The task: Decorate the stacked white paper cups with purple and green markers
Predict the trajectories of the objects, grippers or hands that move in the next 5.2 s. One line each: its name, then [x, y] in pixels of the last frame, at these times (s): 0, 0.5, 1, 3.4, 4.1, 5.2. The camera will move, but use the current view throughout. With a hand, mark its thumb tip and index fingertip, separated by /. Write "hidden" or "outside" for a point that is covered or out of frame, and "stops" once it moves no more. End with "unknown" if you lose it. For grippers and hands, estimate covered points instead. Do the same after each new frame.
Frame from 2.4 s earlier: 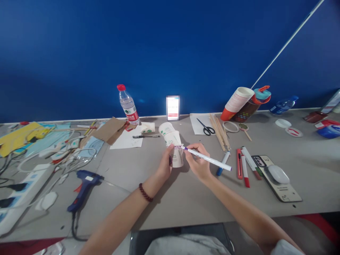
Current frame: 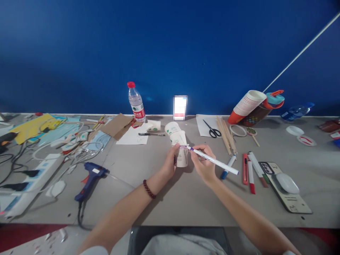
stacked white paper cups with green print: [178, 142] [178, 142] [178, 142] [184, 131] [176, 140] [177, 141]
purple marker with white barrel: [214, 160] [212, 160] [212, 160] [198, 158] [203, 165] [207, 162]
left hand: [178, 143]/[183, 146] [178, 143]/[182, 146] [178, 143]/[183, 146] [171, 154]/[156, 138] [177, 149]/[178, 141] [179, 149]/[180, 142]
right hand: [192, 151]/[194, 151] [191, 151]/[193, 151] [192, 151]/[193, 152] [186, 151]/[197, 141] [194, 151]/[197, 143] [189, 153]/[189, 150]

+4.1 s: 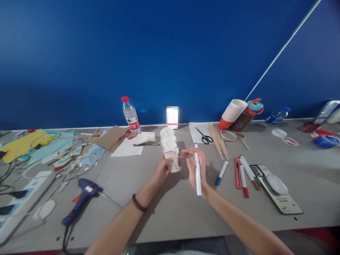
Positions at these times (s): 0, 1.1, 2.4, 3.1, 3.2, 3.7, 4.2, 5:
purple marker with white barrel: [198, 173] [202, 169] stops
right hand: [188, 159]/[190, 151] [184, 161]/[184, 159] stops

